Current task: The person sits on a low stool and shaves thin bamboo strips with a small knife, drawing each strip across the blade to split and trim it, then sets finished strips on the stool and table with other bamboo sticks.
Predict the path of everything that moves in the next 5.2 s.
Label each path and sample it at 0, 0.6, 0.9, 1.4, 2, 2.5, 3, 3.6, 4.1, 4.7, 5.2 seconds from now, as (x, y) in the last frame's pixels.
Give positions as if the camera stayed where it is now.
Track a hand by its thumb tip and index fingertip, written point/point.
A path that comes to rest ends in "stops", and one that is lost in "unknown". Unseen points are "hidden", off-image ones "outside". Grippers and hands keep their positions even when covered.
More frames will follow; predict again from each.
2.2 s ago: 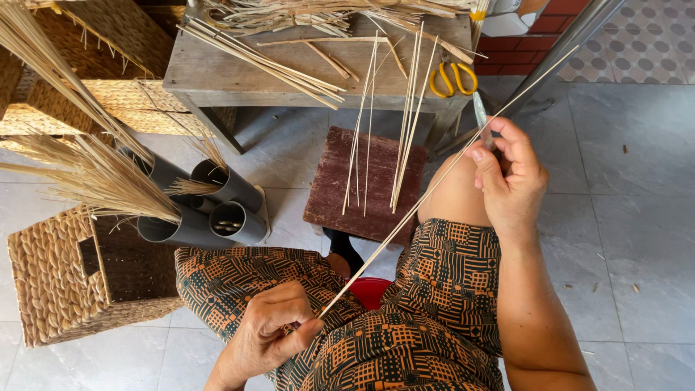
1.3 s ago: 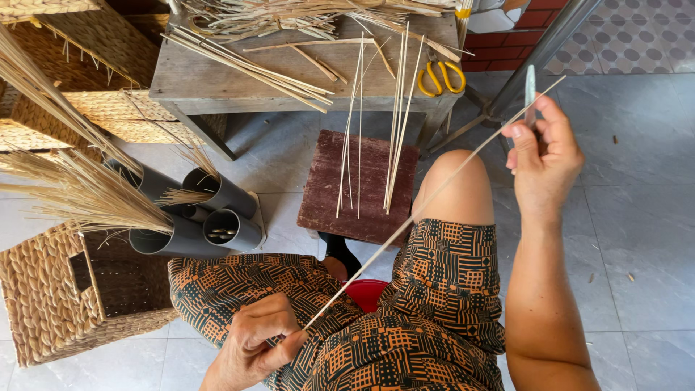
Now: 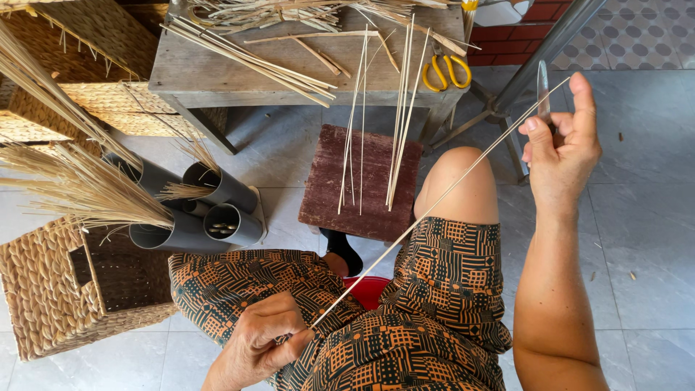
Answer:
small knife with black handle: (545, 117) (571, 136) (428, 182) (388, 203) (368, 146) (335, 180) (458, 144) (375, 198) (369, 227) (357, 286) (358, 285)
long thin bamboo strip: (437, 202) (380, 158) (377, 143) (382, 137) (276, 157) (329, 155) (380, 187) (370, 138) (337, 200) (319, 250) (322, 247)
left hand: (314, 338)/(296, 338) (282, 321)/(272, 329) (322, 266)/(324, 278) (348, 255)/(356, 251) (322, 245)/(323, 237) (336, 252)/(339, 247) (298, 281)/(302, 272) (348, 242)/(352, 236) (343, 258)/(352, 244) (315, 252)/(313, 232) (320, 253)/(321, 230)
right hand: (532, 118)/(572, 81) (568, 118)/(575, 100) (412, 178)/(399, 169) (367, 187)/(361, 191) (353, 143)/(355, 148) (326, 186)/(323, 182) (450, 124)/(442, 128) (355, 194)/(350, 198) (349, 214)/(329, 222) (358, 276)/(331, 244) (357, 272)/(332, 243)

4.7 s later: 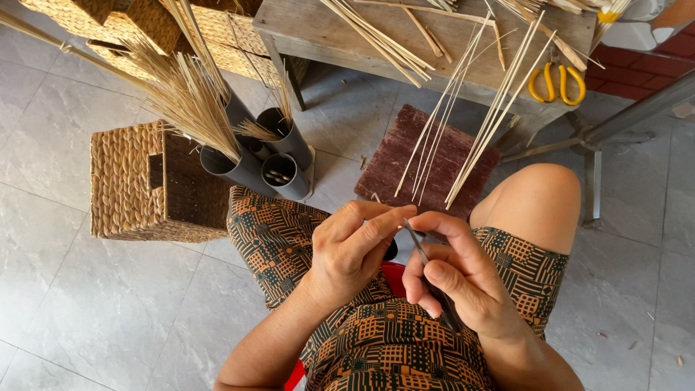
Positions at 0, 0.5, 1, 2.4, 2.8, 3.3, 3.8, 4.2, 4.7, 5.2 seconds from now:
small knife with black handle: (430, 272) (430, 271) (431, 266) (433, 256) (431, 249) (433, 251) (410, 237) (438, 226) (489, 212) (503, 207)
long thin bamboo strip: (403, 225) (405, 223) (405, 223) (414, 217) (413, 217) (414, 216) (450, 142) (541, 130) (565, 147) (547, 160)
left hand: (395, 225)/(407, 206) (399, 228)/(416, 206) (392, 225)/(414, 200) (408, 220)/(418, 199) (408, 224)/(420, 202) (410, 222)/(414, 207) (396, 240)/(384, 233) (393, 245)/(384, 250) (387, 254)/(374, 259) (372, 261)/(356, 266)
right hand: (437, 262)/(413, 222) (436, 258)/(414, 223) (434, 253)/(412, 218) (431, 234)/(419, 214) (435, 230)/(420, 212) (437, 234)/(421, 211) (399, 251)/(412, 226) (423, 231)/(437, 202) (470, 211)/(481, 184) (485, 206)/(495, 178)

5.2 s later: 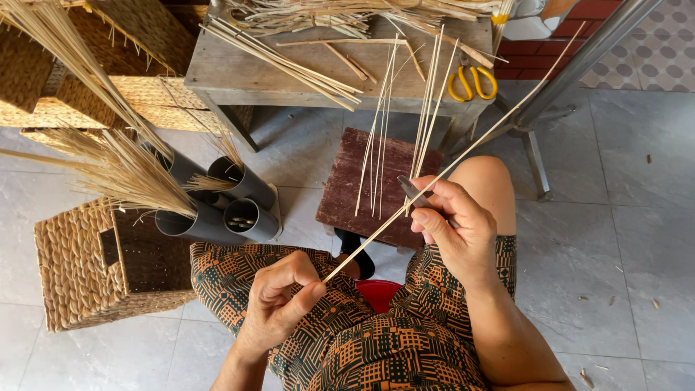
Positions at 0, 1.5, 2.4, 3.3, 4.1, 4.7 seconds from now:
small knife with black handle: (431, 209) (385, 178) (377, 143) (431, 155) (386, 205) hidden
long thin bamboo strip: (462, 157) (382, 132) (288, 163) (387, 140) stops
wider bamboo strip: hidden hidden (429, 111) (427, 116) (337, 148) (321, 235)
left hand: (324, 288)/(312, 297) (348, 230)/(351, 228) (299, 195)/(302, 198) (303, 202)/(304, 198) (301, 203)/(300, 190) (242, 183)/(253, 163)
right hand: (416, 211)/(418, 184) (369, 175)/(360, 167) (366, 143)/(371, 137) (417, 138)/(420, 143) (372, 202)/(374, 198) (351, 250)/(352, 243)

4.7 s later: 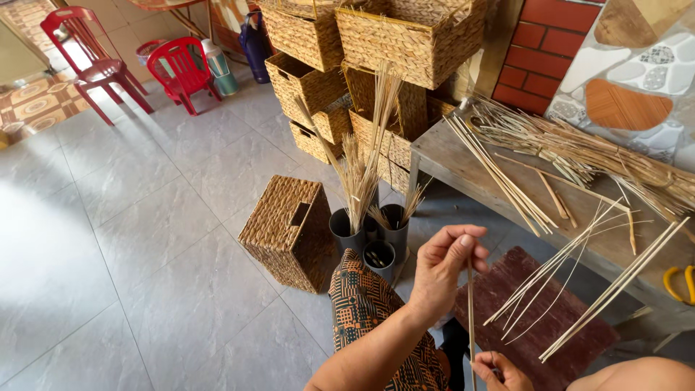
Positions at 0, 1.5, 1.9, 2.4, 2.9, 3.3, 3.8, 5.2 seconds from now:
wider bamboo strip: (471, 320) (493, 326) (495, 329) (505, 330) (505, 333) (504, 336) (499, 334) (485, 336)
left hand: (466, 238)/(482, 230) (545, 355)/(551, 350) (551, 384)/(555, 375) outside/(554, 385) outside/(551, 389) outside outside outside/(531, 390)
right hand: (472, 357)/(476, 352) outside/(572, 375) outside/(571, 383) outside outside outside outside outside

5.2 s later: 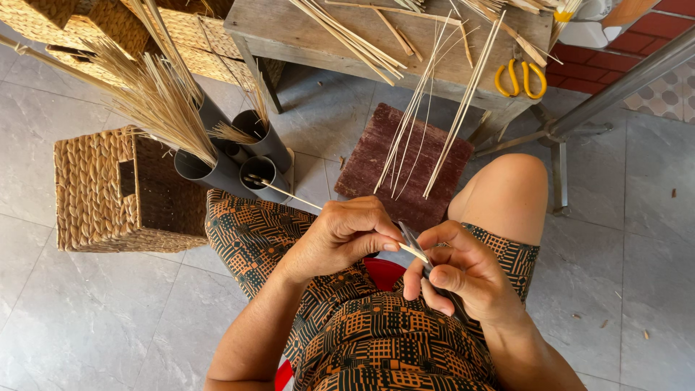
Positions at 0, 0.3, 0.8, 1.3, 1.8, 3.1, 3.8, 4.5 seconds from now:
small knife with black handle: (430, 269) (422, 261) (432, 268) (426, 269) (431, 237) (477, 177) (518, 156) (495, 191)
wider bamboo strip: (343, 217) (351, 223) (361, 228) (389, 186) (467, 118) (468, 167) (444, 216) (394, 203)
left hand: (398, 247)/(398, 242) (405, 254)/(406, 246) (401, 264)/(402, 255) (393, 254)/(376, 227) (404, 246)/(389, 251) (425, 230)/(436, 224) (414, 259)/(424, 271) (389, 232)/(396, 228)
right hand: (438, 266)/(418, 245) (428, 261)/(414, 249) (425, 272)/(414, 259) (428, 282)/(428, 260) (405, 242)/(425, 218) (466, 183)/(492, 154) (511, 159)/(551, 128) (480, 179)/(470, 172)

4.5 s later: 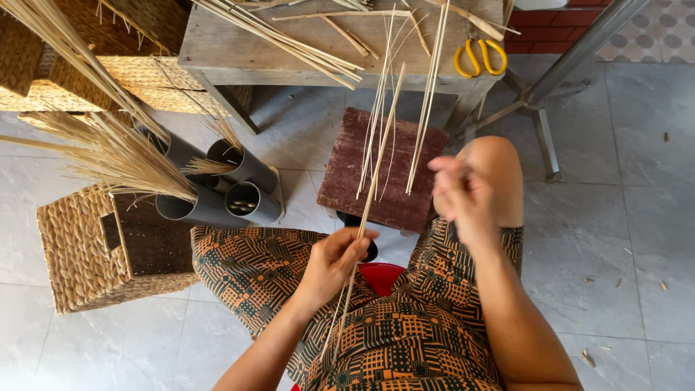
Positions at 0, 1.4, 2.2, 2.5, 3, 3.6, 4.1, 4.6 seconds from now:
small knife with black handle: (465, 182) (410, 120) (404, 189) (396, 212) (395, 213) (402, 266) stops
wider bamboo strip: (367, 212) (330, 166) (386, 156) (372, 196) (333, 208) (313, 215) (306, 213) (304, 214)
split bamboo strip: hidden (401, 105) (348, 128) stops
left hand: (366, 243)/(374, 237) (345, 209)/(350, 199) (361, 221)/(364, 214) (343, 213)/(348, 196) (337, 211)/(341, 204) (361, 229)/(360, 220) (359, 237)/(357, 227) (359, 237)/(357, 227)
right hand: (447, 173)/(437, 167) (397, 118)/(400, 120) (382, 196)/(376, 182) (366, 212)/(370, 212) (397, 220)/(374, 180) (407, 253)/(375, 220) (405, 257)/(373, 230) (405, 256)/(374, 233)

